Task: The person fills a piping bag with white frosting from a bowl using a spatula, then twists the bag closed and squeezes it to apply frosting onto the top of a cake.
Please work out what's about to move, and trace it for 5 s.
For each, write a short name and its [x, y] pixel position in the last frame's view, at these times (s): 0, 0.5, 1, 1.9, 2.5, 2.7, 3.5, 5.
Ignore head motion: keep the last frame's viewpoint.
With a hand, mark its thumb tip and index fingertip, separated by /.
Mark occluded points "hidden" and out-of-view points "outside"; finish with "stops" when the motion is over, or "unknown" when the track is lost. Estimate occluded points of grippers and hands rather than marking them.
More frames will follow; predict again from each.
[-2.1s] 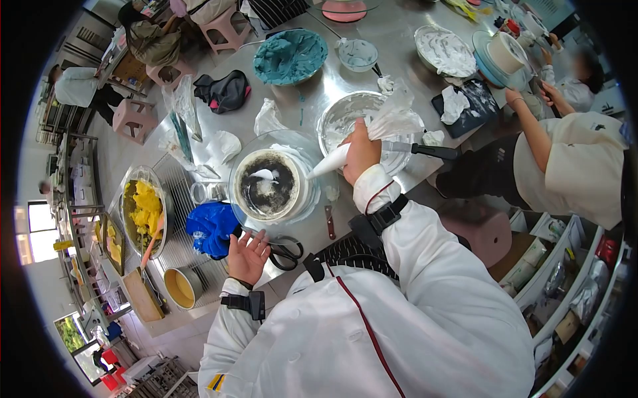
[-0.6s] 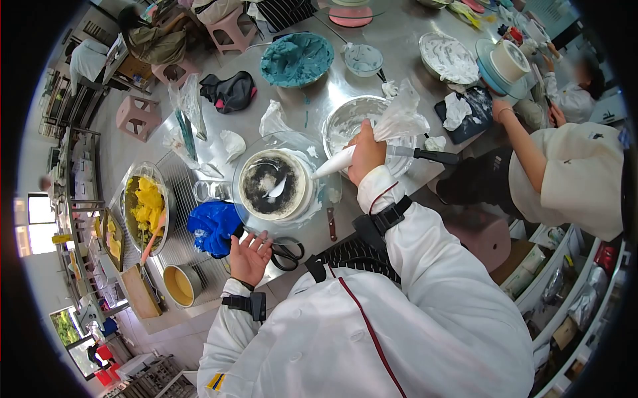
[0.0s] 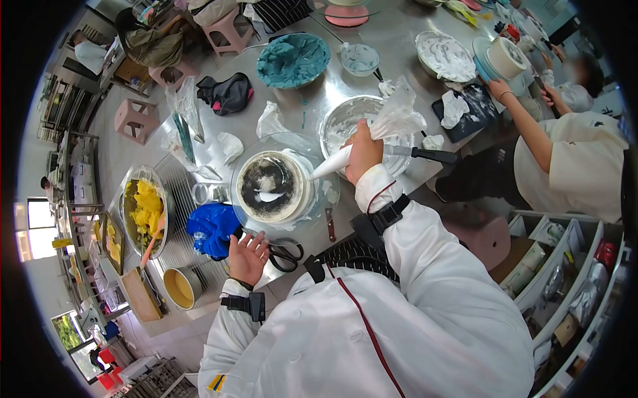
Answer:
piping bag of white frosting: [355, 149] [356, 149] [356, 151] [354, 152] [358, 126] [340, 113] [100, 199] [361, 149]
left hand: [233, 235]/[254, 234] [237, 235]/[260, 235] [232, 238]/[255, 234] [234, 239]/[256, 237] [230, 243]/[246, 239] [184, 247]/[189, 243] [88, 204]/[123, 210] [217, 216]/[223, 217]
right hand: [363, 122]/[354, 132] [363, 122]/[354, 132] [364, 124]/[355, 134] [362, 120]/[357, 136] [372, 92]/[364, 113] [330, 68]/[333, 97] [168, 256]/[170, 234] [363, 114]/[360, 115]

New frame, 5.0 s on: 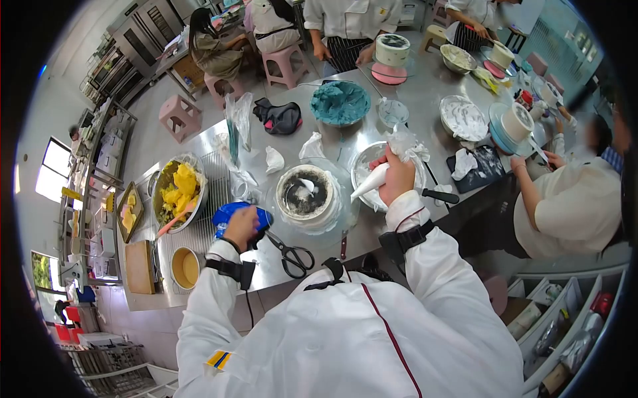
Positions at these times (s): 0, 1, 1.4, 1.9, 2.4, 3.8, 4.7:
piping bag of white frosting: [383, 173] [368, 188] [366, 182] [364, 178] stops
left hand: [253, 205]/[256, 211] [290, 240]/[303, 248] [294, 242]/[307, 250] [287, 239]/[302, 246] [279, 237]/[291, 241] [269, 236]/[284, 240] [265, 234]/[284, 239]
right hand: [389, 147]/[387, 148] [377, 167]/[379, 164] [375, 161]/[373, 159] [372, 158]/[371, 155] [371, 157]/[370, 154] stops

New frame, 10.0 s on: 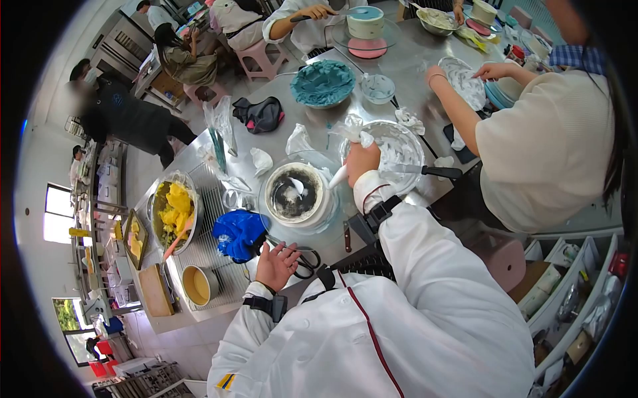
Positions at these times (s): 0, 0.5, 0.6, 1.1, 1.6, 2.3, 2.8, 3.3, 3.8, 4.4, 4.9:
right hand: [354, 137]/[351, 135] [355, 135]/[352, 136] [355, 132]/[350, 136] [356, 135]/[351, 138] [355, 137]/[351, 138] [355, 135]/[352, 137] [356, 136]/[353, 136] [355, 139]/[352, 134] [355, 137]/[353, 133] [355, 137]/[355, 133] [357, 125]/[356, 123]

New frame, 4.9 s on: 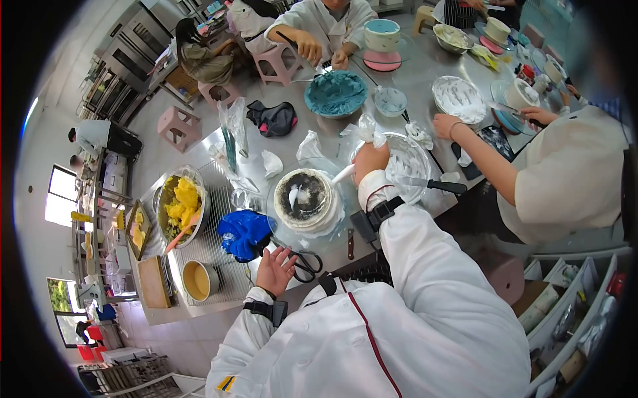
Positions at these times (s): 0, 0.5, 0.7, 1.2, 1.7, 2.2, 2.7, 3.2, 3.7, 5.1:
piping bag of white frosting: [358, 161] [318, 143] [215, 201] [203, 219] [241, 234] [377, 264] [331, 284] [243, 280] [254, 274] [255, 254]
glass turntable with frosted cake: [306, 200] [324, 204] stops
left hand: [264, 249]/[283, 247] [228, 240]/[236, 238] [206, 232]/[227, 220] [194, 225]/[221, 229] [259, 260]/[264, 244] [306, 273]/[303, 250] [279, 273]/[274, 262] [228, 288]/[239, 277] [248, 290]/[256, 268] [223, 277]/[228, 257]
right hand: [368, 136]/[367, 133] [311, 120]/[302, 103] [208, 207]/[212, 202] [222, 262]/[217, 255] [279, 228]/[270, 222] [487, 173]/[482, 181] [396, 287]/[380, 258] [261, 293]/[259, 281] [280, 289]/[273, 267] [294, 207]/[270, 200]

